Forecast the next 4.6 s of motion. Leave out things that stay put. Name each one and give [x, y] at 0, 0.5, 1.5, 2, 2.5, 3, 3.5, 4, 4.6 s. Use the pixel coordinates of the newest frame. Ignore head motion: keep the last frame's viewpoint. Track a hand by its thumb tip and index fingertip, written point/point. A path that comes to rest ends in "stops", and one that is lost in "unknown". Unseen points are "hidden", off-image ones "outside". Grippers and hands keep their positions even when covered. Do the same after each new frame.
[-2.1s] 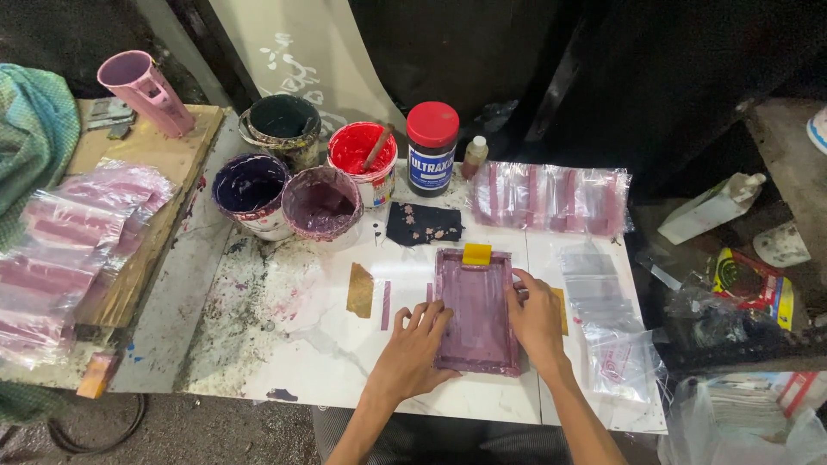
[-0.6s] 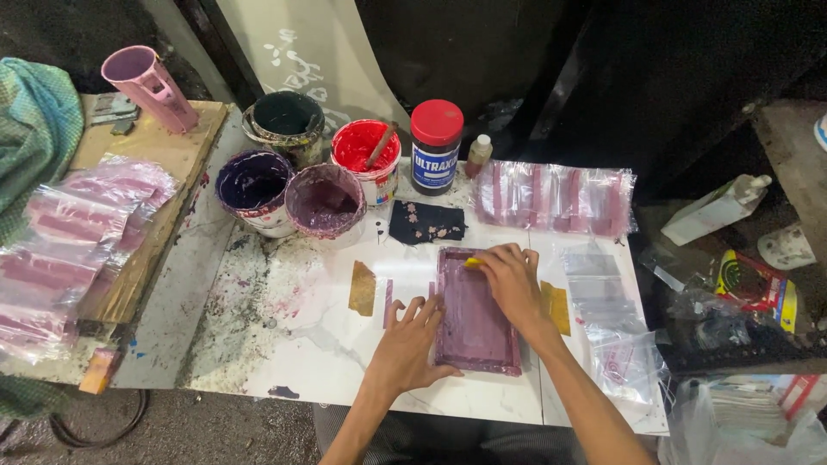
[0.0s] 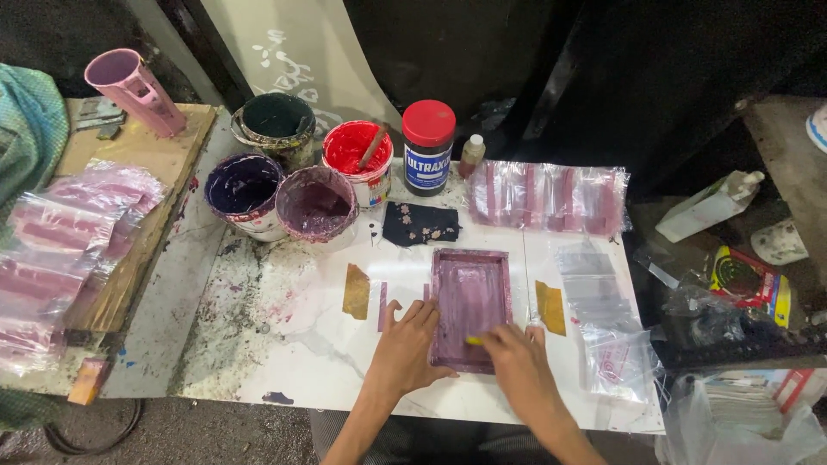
small yellow squeegee: [477, 340] [471, 269] [456, 264] [458, 347] [479, 270] [477, 274] [471, 294] [472, 340] [470, 284]
right hand: [497, 358]/[470, 339] [483, 279]/[471, 267] [468, 273]/[452, 263] [478, 357]/[456, 345] [492, 275]/[477, 277] [501, 288]/[478, 277] [481, 303]/[468, 292] [498, 352]/[473, 341] [477, 304]/[470, 291]

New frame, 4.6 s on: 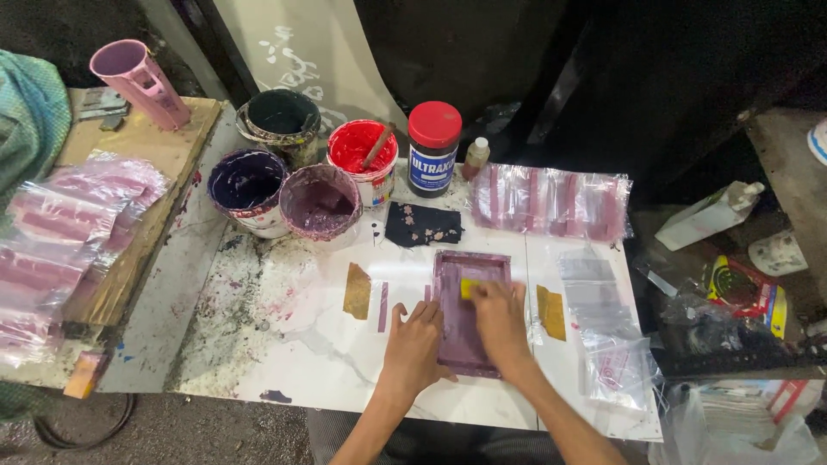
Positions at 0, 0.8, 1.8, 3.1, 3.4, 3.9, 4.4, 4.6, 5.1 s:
small yellow squeegee: [472, 288] [469, 288] [478, 268] [477, 257] stops
left hand: [453, 377]/[439, 313] [455, 380]/[438, 321] [453, 383]/[438, 319] [393, 337]/[409, 327] [399, 336]/[408, 334] [401, 331]/[408, 339] stops
right hand: [478, 308]/[471, 295] [484, 301]/[471, 290] [484, 268]/[476, 269] [506, 338]/[515, 313] stops

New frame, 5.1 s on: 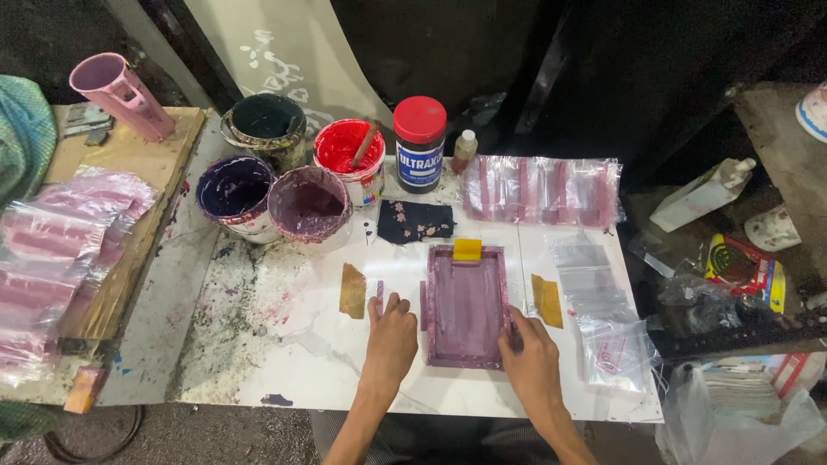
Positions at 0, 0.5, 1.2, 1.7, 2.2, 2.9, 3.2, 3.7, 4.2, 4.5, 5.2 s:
purple ink-stained screen printing frame: [467, 306] [479, 304] [511, 308] stops
small yellow squeegee: [468, 249] [468, 249] [468, 249] [468, 249] [468, 249] [468, 249] [468, 249] [468, 249] [468, 249] [511, 251] [509, 250]
left hand: [395, 327]/[407, 337] [391, 329]/[405, 341] [392, 329]/[407, 342] [393, 329]/[407, 340] [392, 329]/[407, 340] [494, 353]/[478, 316] [498, 371]/[486, 320] [498, 370]/[488, 313] [500, 370]/[482, 309] stops
right hand: [502, 334]/[510, 305] [520, 329]/[523, 301] [553, 337]/[558, 310] [553, 338]/[558, 309] [551, 337]/[558, 309] [557, 314]/[567, 290] [554, 318]/[556, 298] [552, 317]/[557, 295] [549, 291]/[546, 270] [530, 259]/[519, 235] [523, 257]/[509, 240]

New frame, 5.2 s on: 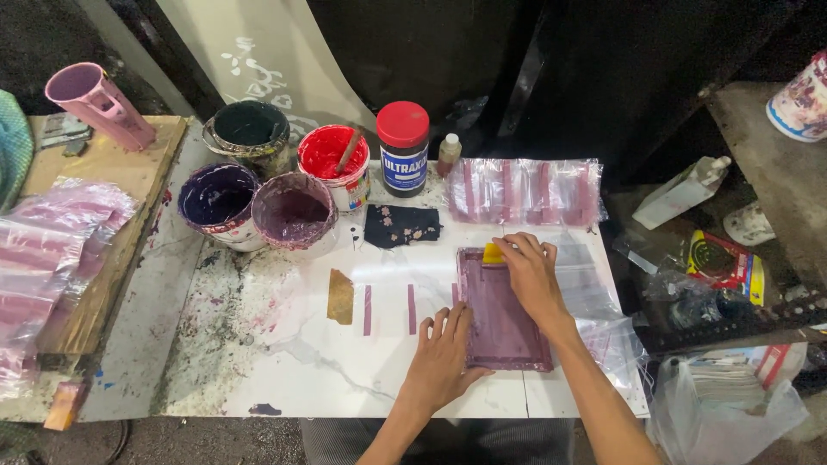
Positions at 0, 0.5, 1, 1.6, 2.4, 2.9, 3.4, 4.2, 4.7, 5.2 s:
small yellow squeegee: [495, 252] [496, 254] [492, 265] [506, 339] [497, 292] [509, 314] [508, 275] [502, 272] [501, 332] [486, 262]
right hand: [509, 258]/[495, 242] [509, 259]/[495, 245] [512, 273]/[494, 265] [531, 354]/[503, 336] [515, 306]/[496, 291] [546, 339]/[501, 311] [530, 288]/[507, 275] [513, 276]/[499, 272] [518, 349]/[497, 334] [505, 269]/[486, 265]

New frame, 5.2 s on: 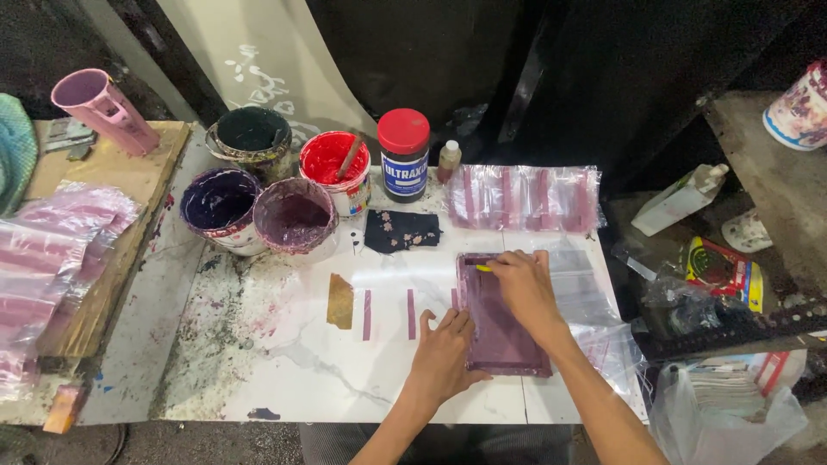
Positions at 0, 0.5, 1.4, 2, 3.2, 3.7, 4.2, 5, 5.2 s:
small yellow squeegee: [486, 267] [491, 325] [494, 291] [491, 273] [484, 274] [484, 324] [511, 312] [495, 268] [495, 272]
right hand: [505, 274]/[486, 271] [512, 335]/[490, 328] [507, 301]/[504, 311] [512, 280]/[494, 280] [503, 283]/[483, 275] [510, 329]/[491, 330] [525, 322]/[504, 309] [520, 280]/[497, 270] [518, 284]/[492, 275]

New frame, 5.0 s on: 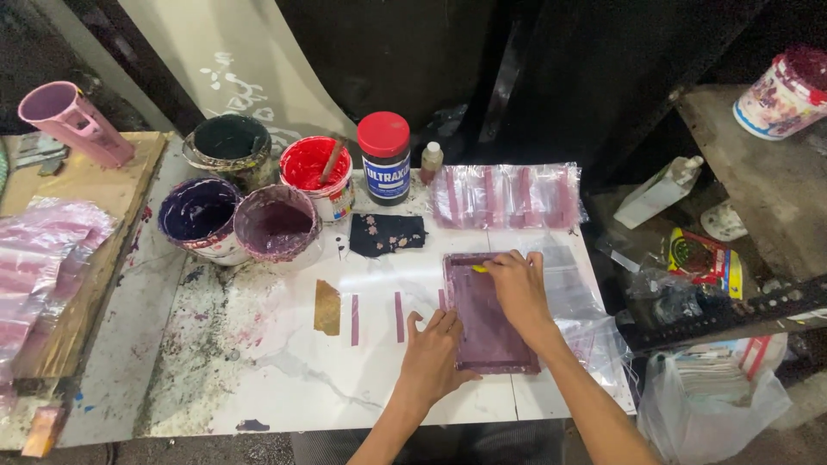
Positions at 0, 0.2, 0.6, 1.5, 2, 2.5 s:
small yellow squeegee: [481, 267] [481, 271] [487, 318] [496, 295] [481, 263] [484, 259]
right hand: [506, 278]/[483, 269] [504, 282]/[478, 274] [502, 325]/[482, 315] [506, 303]/[491, 301] [485, 262]/[481, 271] [506, 263]/[489, 248]

